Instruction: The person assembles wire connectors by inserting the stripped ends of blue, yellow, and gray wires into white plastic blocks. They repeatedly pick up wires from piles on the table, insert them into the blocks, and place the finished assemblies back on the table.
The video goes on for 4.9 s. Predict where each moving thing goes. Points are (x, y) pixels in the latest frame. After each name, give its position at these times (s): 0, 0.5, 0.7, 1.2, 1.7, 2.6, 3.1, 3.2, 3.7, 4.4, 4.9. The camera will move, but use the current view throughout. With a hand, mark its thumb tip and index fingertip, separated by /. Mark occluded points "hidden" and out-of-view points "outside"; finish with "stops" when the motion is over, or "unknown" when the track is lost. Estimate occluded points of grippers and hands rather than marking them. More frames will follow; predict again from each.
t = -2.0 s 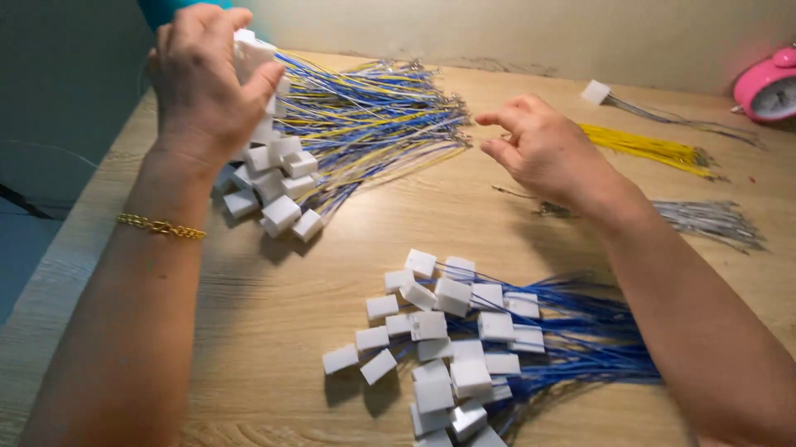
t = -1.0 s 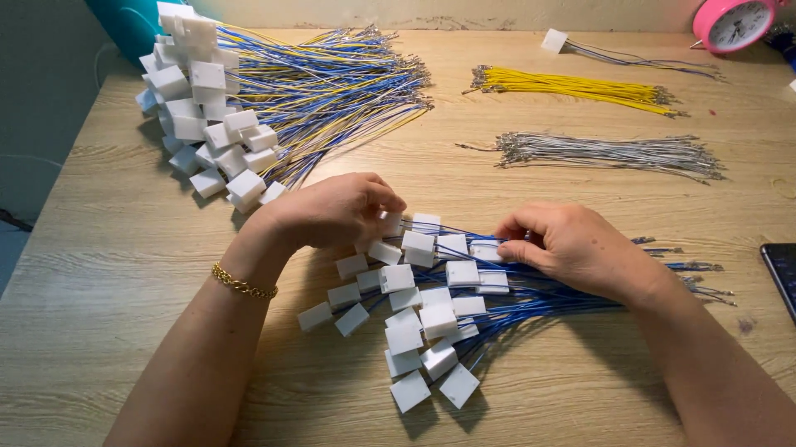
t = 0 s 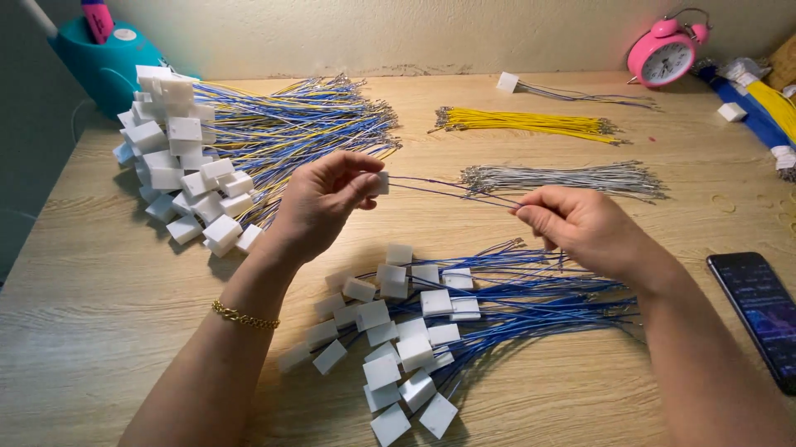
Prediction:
white connector block with blue wires: (378, 184) (388, 200) (388, 209) (390, 214) (390, 215) (397, 214) (398, 215) (398, 215) (397, 217) (402, 221) (402, 224)
left hand: (378, 179)/(383, 163) (384, 203)/(391, 181) (386, 212)/(394, 192) (392, 220)/(399, 198) (390, 219)/(399, 198) (393, 220)/(402, 197) (394, 220)/(403, 199) (394, 220)/(403, 198) (395, 221)/(404, 201) (401, 226)/(408, 208) (401, 228)/(409, 212)
right hand: (526, 211)/(512, 219) (515, 207)/(502, 208) (526, 214)/(521, 219) (509, 191)/(506, 189) (486, 195)/(497, 196) (440, 204)/(442, 208) (441, 205)/(440, 214) (442, 205)/(440, 213) (441, 203)/(440, 213) (432, 203)/(439, 216) (422, 209)/(429, 218)

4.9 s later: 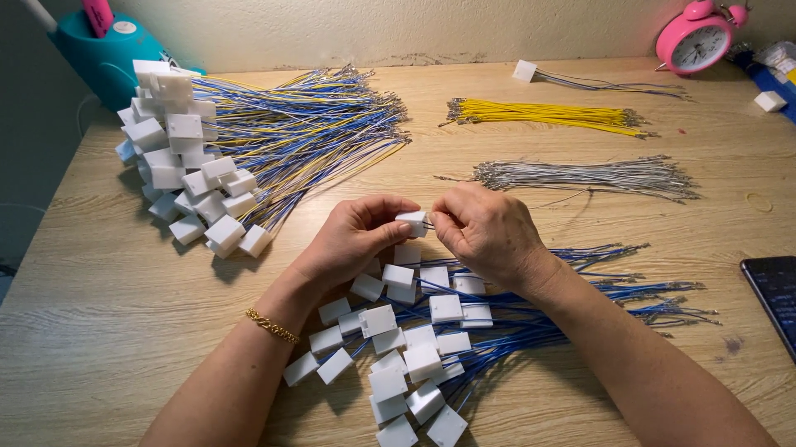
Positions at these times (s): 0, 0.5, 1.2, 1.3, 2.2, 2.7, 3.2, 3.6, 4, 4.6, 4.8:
white connector block with blue wires: (412, 223) (411, 224) (392, 212) (393, 213) (393, 217) (392, 218) (392, 216) stops
gray wire: (512, 215) (513, 215) (502, 215) (501, 213) (492, 222) (492, 223) (504, 224) (505, 226) (502, 227) (486, 219) hidden
yellow wire: hidden hidden hidden hidden hidden (548, 102) (581, 100) (620, 61) (681, 17) (526, 180) (498, 195)
left hand: (410, 230)/(419, 213) (410, 228)/(419, 212) (392, 218)/(401, 199) (391, 220)/(400, 199) (390, 224)/(398, 207) (390, 224)/(398, 206) (388, 222)/(398, 204) (391, 223)/(399, 205) (389, 221)/(398, 205) (388, 216)/(398, 195) (389, 216)/(397, 196)
right hand: (432, 211)/(440, 220) (430, 212)/(438, 220) (522, 222)/(532, 240) (549, 209)/(549, 221) (479, 93)/(482, 95) (493, 83)/(493, 88) (527, 83)/(520, 79) outside outside (457, 171)/(455, 168) (437, 199)/(437, 196)

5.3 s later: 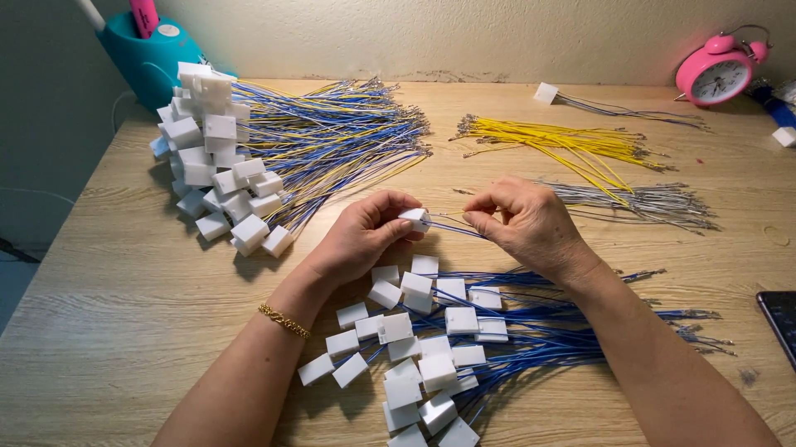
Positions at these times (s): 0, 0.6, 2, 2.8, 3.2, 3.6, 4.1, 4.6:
white connector block with blue wires: (415, 220) (415, 219) (414, 220) (415, 220) (414, 222) (413, 214) (383, 184) (227, 138)
yellow wire: (522, 214) (524, 215) (523, 227) (510, 227) (507, 230) (515, 221) (497, 172) (337, 122)
left hand: (411, 224)/(421, 206) (412, 225)/(421, 206) (411, 227)/(420, 209) (413, 226)/(421, 209) (413, 225)/(420, 209) (413, 218)/(418, 198) (381, 193)/(383, 174) (228, 142)/(219, 130)
right hand: (466, 216)/(462, 211) (462, 218)/(461, 216) (466, 220)/(470, 227) (444, 217)/(446, 217) (436, 217)/(440, 222) (475, 209)/(474, 223) (593, 166)/(584, 176) (436, 109)/(432, 113)

